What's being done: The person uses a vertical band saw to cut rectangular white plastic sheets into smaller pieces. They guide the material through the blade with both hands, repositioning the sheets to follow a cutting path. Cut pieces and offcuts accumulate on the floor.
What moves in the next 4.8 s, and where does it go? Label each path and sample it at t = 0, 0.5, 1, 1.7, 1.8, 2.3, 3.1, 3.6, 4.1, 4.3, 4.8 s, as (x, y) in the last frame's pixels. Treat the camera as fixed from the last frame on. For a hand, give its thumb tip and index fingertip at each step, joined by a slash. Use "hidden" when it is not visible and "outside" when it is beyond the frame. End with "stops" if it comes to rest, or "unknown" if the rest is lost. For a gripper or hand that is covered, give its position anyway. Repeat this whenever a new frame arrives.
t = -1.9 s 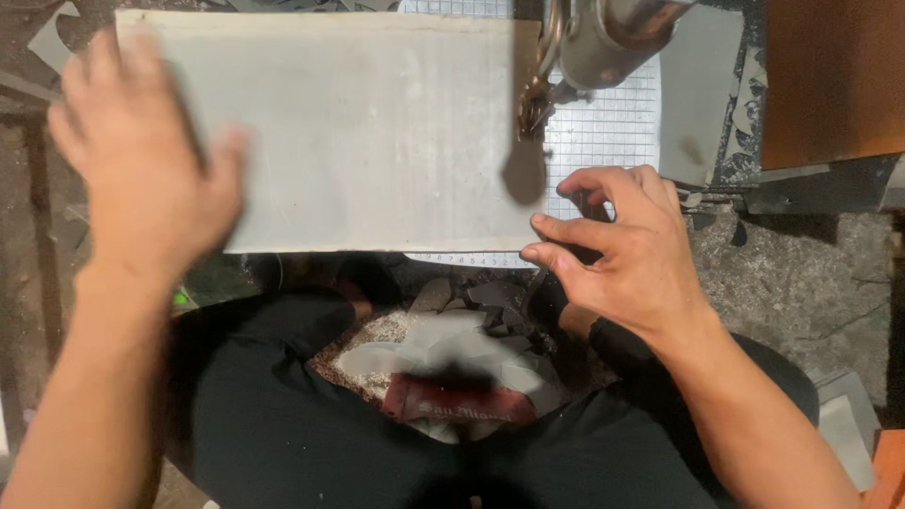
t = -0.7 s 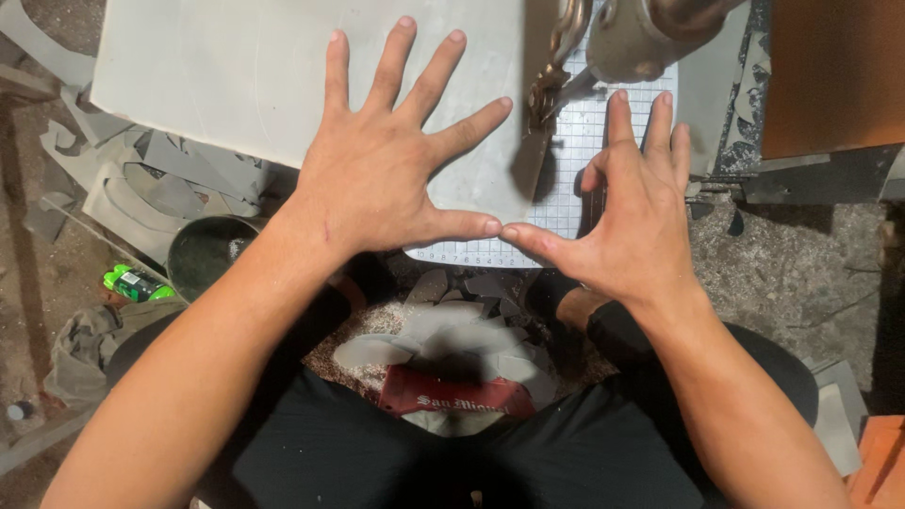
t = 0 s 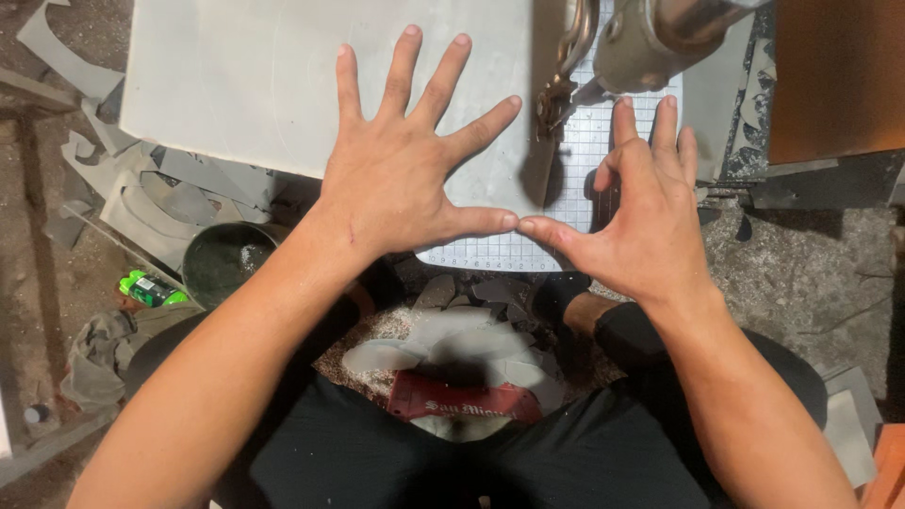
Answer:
large white plastic sheet: (339, 71) (336, 70) (335, 73) (332, 76) (332, 76) (328, 69) (332, 65) (316, 119) (325, 163) (331, 179) (337, 177)
left hand: (515, 230)/(512, 104) (519, 223)/(515, 95) (525, 217)/(515, 87) (521, 201)/(513, 73) (523, 200)/(513, 69) (523, 191)/(517, 56) (524, 180)/(518, 44) (534, 179)/(497, 65) (520, 188)/(513, 103) (527, 188)/(510, 103) (534, 173)/(514, 85)
right hand: (525, 230)/(627, 107) (529, 227)/(618, 128) (532, 216)/(612, 179) (535, 199)/(607, 121) (533, 196)/(606, 124) (532, 188)/(609, 138) (537, 179)/(610, 153) (559, 163)/(622, 131) (567, 147)/(624, 108) (577, 150)/(619, 119) (574, 175)/(576, 137)

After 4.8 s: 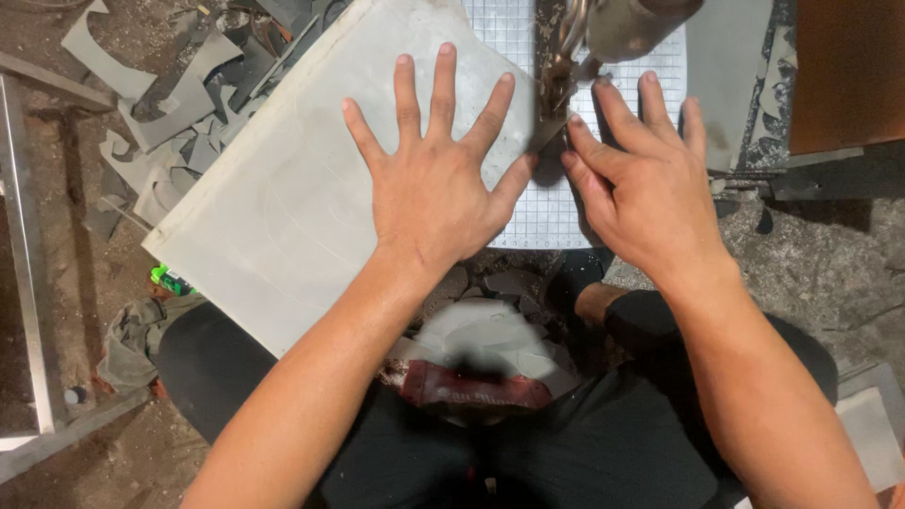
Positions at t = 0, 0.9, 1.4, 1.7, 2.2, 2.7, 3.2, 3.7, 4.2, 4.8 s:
large white plastic sheet: (339, 170) (336, 167) (336, 158) (359, 229) (547, 338) (594, 320) (608, 320) (607, 318) (608, 308) (606, 296)
left hand: (529, 162)/(508, 78) (532, 148)/(508, 62) (523, 115)/(505, 43) (497, 166)/(483, 86) (481, 258)/(491, 189) (532, 289)/(514, 188) (503, 293)/(503, 204) (505, 287)/(502, 200) (504, 281)/(506, 193) (504, 268)/(505, 186)
right hand: (570, 165)/(570, 128) (568, 154)/(566, 124) (576, 146)/(576, 102) (587, 138)/(598, 54) (541, 305)/(550, 229) (566, 269)/(579, 197) (575, 250)/(578, 190) (576, 240)/(580, 183) (582, 228)/(580, 178) (587, 213)/(580, 165)

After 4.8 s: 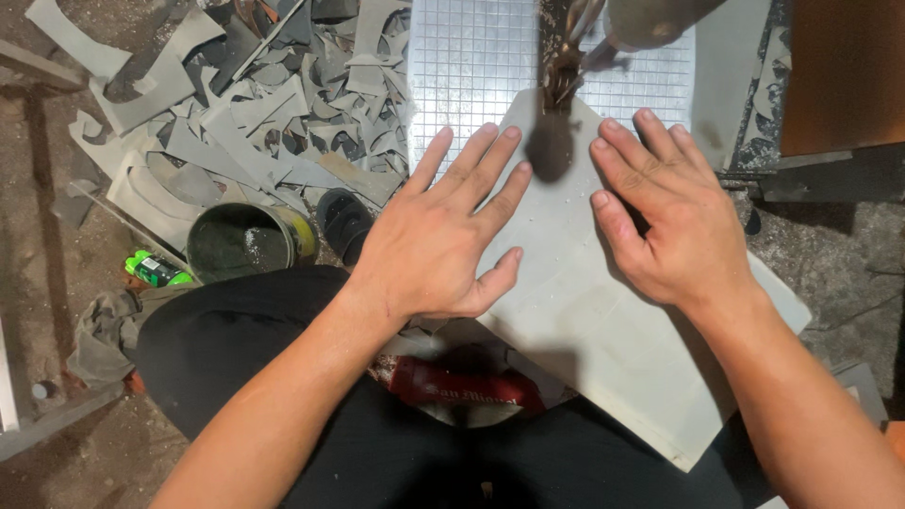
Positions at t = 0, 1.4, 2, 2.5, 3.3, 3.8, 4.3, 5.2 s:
large white plastic sheet: (617, 283) (625, 250) (623, 246) (638, 225) (685, 188) (669, 173) (681, 151) (675, 115)
left hand: (514, 252)/(518, 167) (515, 216)/(516, 133) (513, 203)/(519, 118) (524, 186)/(526, 100) (580, 188)/(525, 83) (550, 162)/(518, 55) (505, 123)/(505, 38) (510, 94)/(497, 7)
right hand: (600, 198)/(595, 148) (606, 160)/(595, 113) (607, 149)/(601, 109) (618, 136)/(607, 99) (667, 89)/(673, 86) (584, 198)/(597, 130) (591, 173)/(601, 111) (600, 140)/(601, 82)

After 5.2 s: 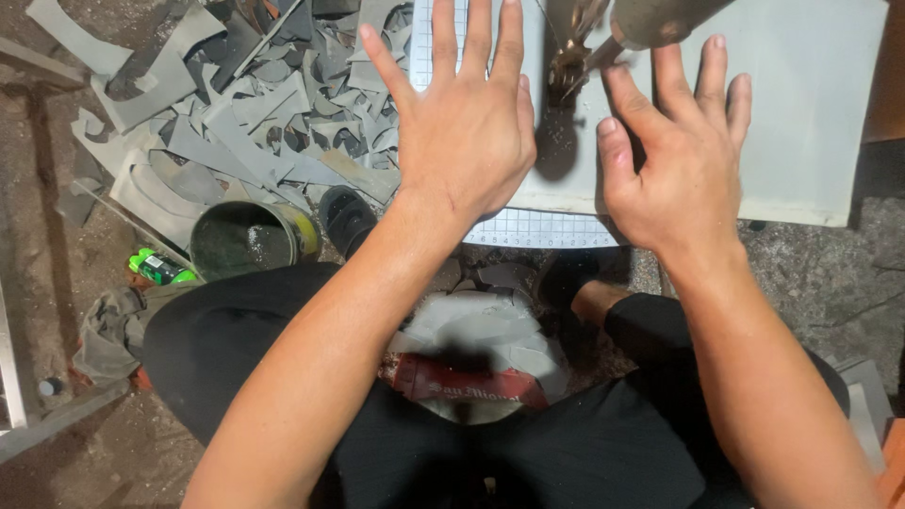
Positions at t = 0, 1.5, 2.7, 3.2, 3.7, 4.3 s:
large white plastic sheet: (686, 106) (688, 66) (620, 37) (580, 30) (548, 11) outside
left hand: (518, 84)/outside (514, 45)/outside (506, 21)/outside (499, 27)/outside (500, 25)/outside (497, 16)/outside
right hand: (609, 131)/(610, 73) (636, 91)/(630, 63) (635, 19)/(640, 18) unknown

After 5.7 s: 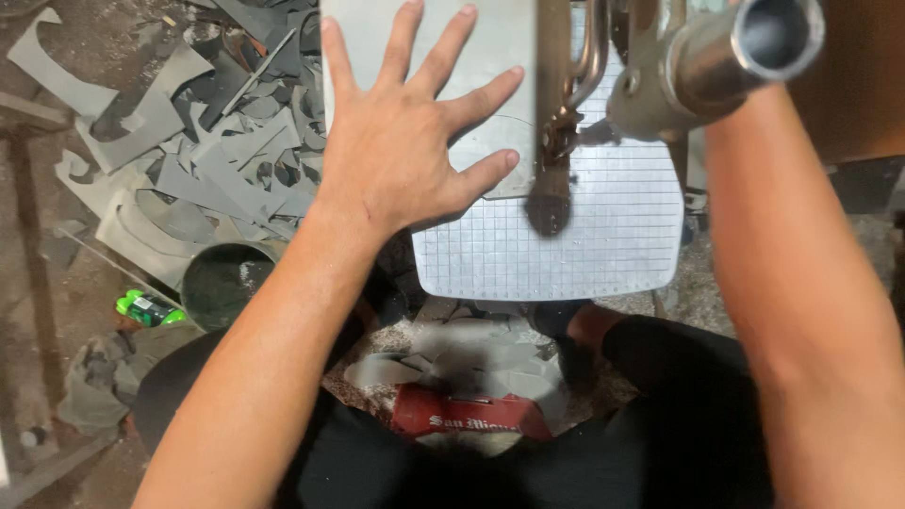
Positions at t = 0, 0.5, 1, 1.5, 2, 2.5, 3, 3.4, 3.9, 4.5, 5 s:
large white plastic sheet: (431, 57) (385, 87) (362, 110) (370, 113) (374, 109) (375, 102) (366, 75) (351, 107) (353, 169) (361, 277) (715, 248)
oval white plastic piece: hidden hidden hidden hidden hidden hidden hidden (531, 216) (530, 328) hidden hidden
left hand: (508, 160)/(512, 79) (517, 166)/(486, 96) (528, 210)/(521, 142) (522, 203)/(520, 124) (522, 182)/(516, 107) (524, 172)/(520, 93) (503, 164)/(509, 45) (464, 153)/(500, 105) (468, 176)/(461, 87) (505, 241)/(465, 142) (515, 258)/(533, 249)
right hand: (613, 74)/(617, 48) (587, 225)/(588, 174) (592, 213)/(597, 162) (591, 202)/(593, 146) (587, 190)/(592, 135) (589, 181)/(596, 131) (594, 171)/(634, 95) (514, 404)/(539, 276) (529, 418)/(543, 290) (503, 403)/(515, 310) (603, 215)/(643, 135)

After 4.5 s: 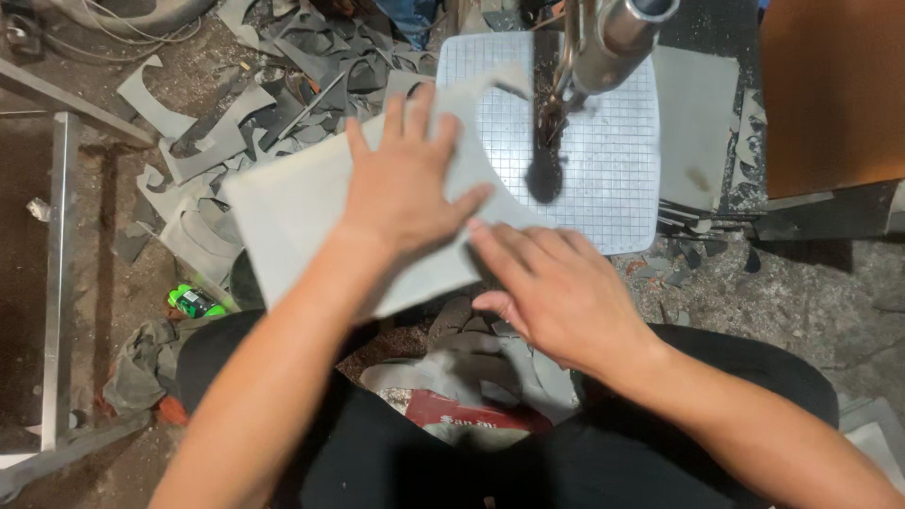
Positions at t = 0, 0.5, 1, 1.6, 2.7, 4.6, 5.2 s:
large white plastic sheet: (368, 205) (656, 196) (655, 156) (650, 134) (638, 113) (638, 185) (630, 189)
left hand: (484, 191)/(454, 114) (493, 207)/(509, 203) (495, 143)/(484, 87) (494, 132)/(488, 76) (496, 112)/(497, 50) (517, 46)/(514, 47) (516, 47)/(505, 49)
right hand: (474, 302)/(485, 229) (568, 177)/(599, 116) (554, 157)/(577, 86) (548, 142)/(562, 65) (551, 123)/(567, 31) (554, 162)/(595, 102) (553, 146)/(600, 101)

